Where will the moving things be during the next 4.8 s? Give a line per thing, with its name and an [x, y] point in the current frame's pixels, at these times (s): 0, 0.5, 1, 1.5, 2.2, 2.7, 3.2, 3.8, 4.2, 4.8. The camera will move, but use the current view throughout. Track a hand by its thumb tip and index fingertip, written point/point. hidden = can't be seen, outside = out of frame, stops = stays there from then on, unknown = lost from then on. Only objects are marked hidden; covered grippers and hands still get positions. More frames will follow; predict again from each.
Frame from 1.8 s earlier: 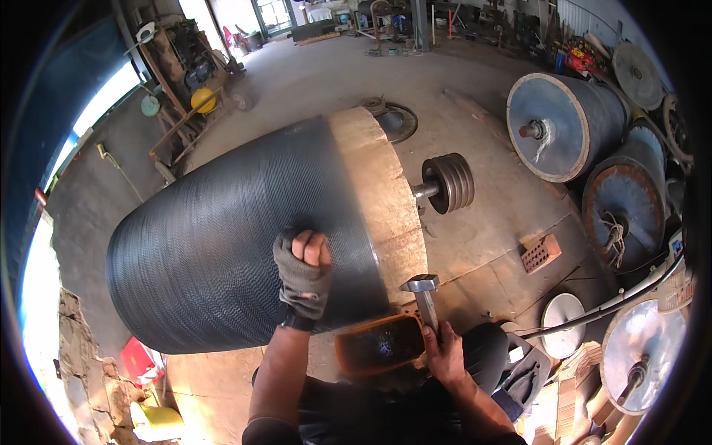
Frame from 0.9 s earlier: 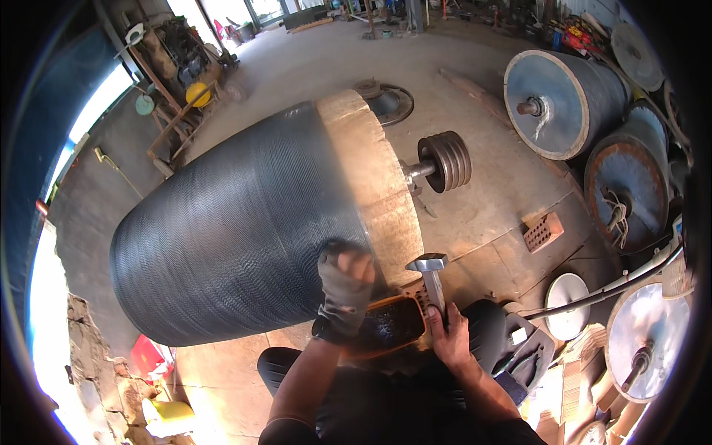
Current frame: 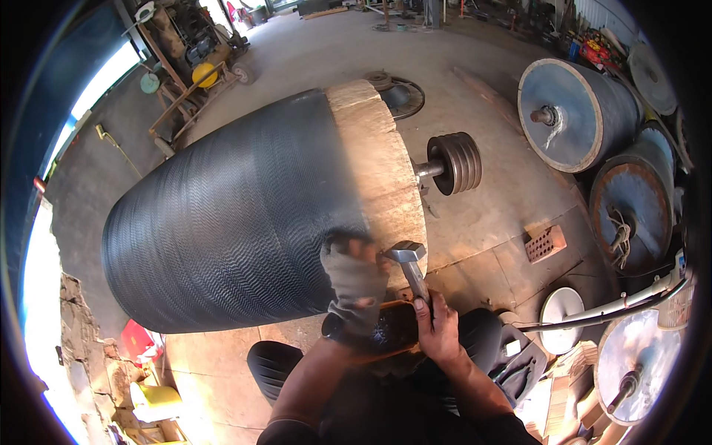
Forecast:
steel hammer: [408, 260] [403, 260] [417, 256] [410, 255] [417, 256] [446, 275] [443, 254] [426, 252] [436, 252] [424, 237]
left hand: [376, 265]/[367, 243] [382, 257]/[372, 246] [396, 269]/[377, 246] [397, 337]/[389, 334] [411, 345]/[393, 325] [387, 311]/[382, 295] [330, 229]/[331, 212] [323, 207]/[317, 189] [317, 194]/[312, 183] [318, 189]/[314, 182]
right hand: [416, 303]/[425, 295] [416, 300]/[427, 291] [424, 297]/[433, 295] [424, 297]/[432, 296] [424, 290]/[427, 293] [425, 299]/[432, 295] [434, 292]/[435, 293] [425, 294]/[432, 288] [432, 292]/[439, 291] [424, 281]/[436, 278]

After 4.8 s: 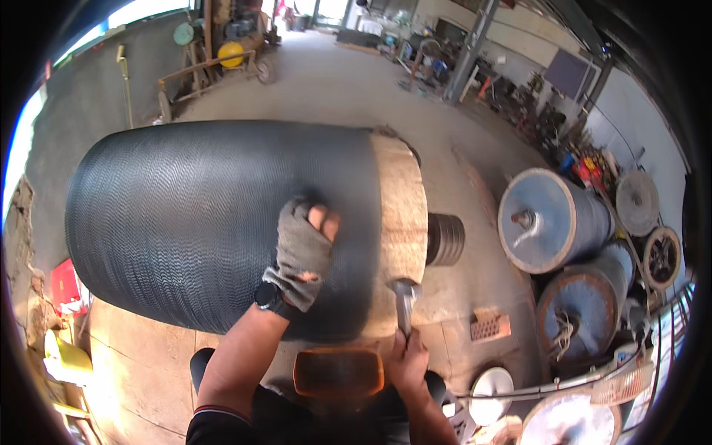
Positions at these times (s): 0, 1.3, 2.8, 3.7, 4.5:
steel hammer: [404, 296] [381, 307] [394, 305] [398, 309] [430, 328]
left hand: [333, 224]/[332, 217] [345, 292]/[356, 256] [347, 374]/[338, 373] [327, 236]/[333, 221] [331, 235]/[333, 219]
right hand: [394, 334]/[404, 334] [378, 344]/[385, 339] [388, 342]/[398, 342] [401, 344]/[401, 345] [400, 342]/[404, 343]

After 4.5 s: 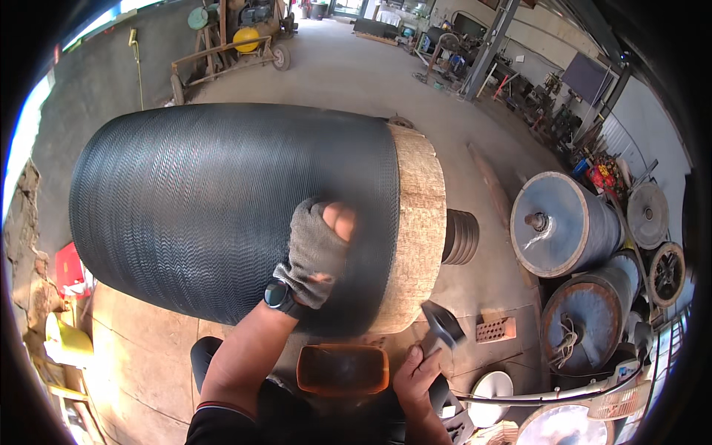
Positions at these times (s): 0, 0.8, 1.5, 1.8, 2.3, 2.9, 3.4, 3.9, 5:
steel hammer: [439, 329] [392, 316] [387, 296] [391, 294] [392, 296] [398, 301] [466, 360] [404, 312] [413, 309]
left hand: [345, 228]/[348, 211] [349, 289]/[361, 271] [373, 291]/[370, 253] [374, 291]/[372, 251] [363, 338]/[363, 317] [353, 379]/[339, 370] [344, 303]/[351, 285] [335, 251]/[348, 231] [330, 235]/[342, 218]
right hand: [408, 342]/[412, 343] [388, 347]/[397, 348] [389, 334]/[399, 329] [392, 334]/[401, 333] [396, 334]/[404, 328] [396, 337]/[399, 335] [424, 353]/[420, 352] [402, 338]/[407, 340] [400, 336]/[404, 343]

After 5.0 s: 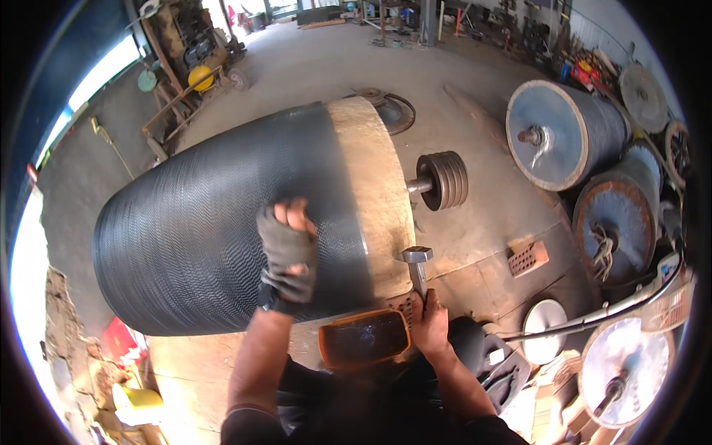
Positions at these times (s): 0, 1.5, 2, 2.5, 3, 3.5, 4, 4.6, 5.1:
steel hammer: [417, 264] [393, 254] [398, 254] [425, 260] [408, 256] [443, 278] [410, 299] [364, 326] [376, 317]
left hand: [304, 221]/[305, 203] [368, 285]/[350, 250] [385, 336]/[379, 333] [391, 346]/[383, 344] [395, 348]/[384, 334] [387, 341]/[382, 336] [358, 340]/[351, 337] [361, 349]/[353, 338] [375, 351]/[368, 328]
right hand: [412, 294]/[420, 300] [403, 293]/[414, 292] [404, 289]/[414, 285] [415, 294]/[420, 292] [408, 289]/[416, 290] [414, 295]/[422, 292] [410, 329]/[419, 330] [370, 352]/[382, 343] [370, 343]/[380, 340]

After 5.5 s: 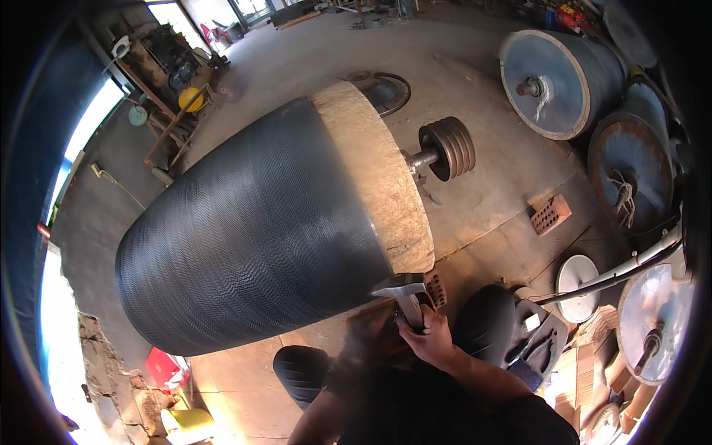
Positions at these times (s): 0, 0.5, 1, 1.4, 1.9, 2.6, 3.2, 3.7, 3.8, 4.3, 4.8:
steel hammer: [404, 296] [419, 273] [428, 280] [425, 238] [424, 249] [420, 247] [440, 274] [412, 278] [406, 276] [431, 266] [419, 241]
small metal nail: hidden [364, 224] [364, 226] [378, 232] [390, 236] [381, 240] hidden hidden hidden hidden hidden
left hand: [406, 331]/[398, 304] [360, 227]/[361, 224] [365, 226]/[367, 222] [365, 238]/[375, 223] [368, 246]/[380, 229] [363, 252]/[373, 236] [371, 333]/[367, 333] [393, 327]/[388, 323] [396, 330]/[391, 324] [383, 305]/[375, 300] [361, 236]/[358, 206]
right hand: [399, 320]/[411, 318] [427, 302]/[445, 296] [430, 311]/[440, 299] [438, 284]/[447, 267] [445, 286]/[455, 283] [433, 282]/[442, 277] [433, 313]/[441, 309] [423, 310]/[436, 299] [420, 308]/[430, 295] [433, 291]/[441, 277] [426, 281]/[433, 277]

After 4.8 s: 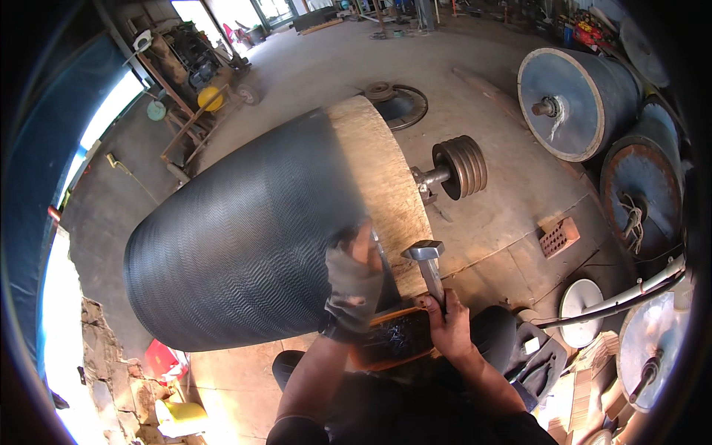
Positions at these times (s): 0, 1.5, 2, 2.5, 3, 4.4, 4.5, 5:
steel hammer: [426, 259] [426, 251] [417, 250] [502, 284] [435, 237] [420, 274] [423, 272] [419, 268]
left hand: [369, 251]/[368, 222] [403, 346]/[398, 327] [397, 336]/[391, 325] [329, 246]/[326, 237] [332, 248]/[329, 233] [372, 272]/[372, 251] [372, 271]/[370, 249] [383, 268]/[368, 236]
right hand: [429, 299]/[436, 295] [428, 284]/[436, 274] [426, 285]/[433, 280] [448, 293]/[449, 297] [441, 281]/[446, 282] [426, 308]/[431, 309] [430, 306]/[436, 304] [425, 304]/[433, 300]

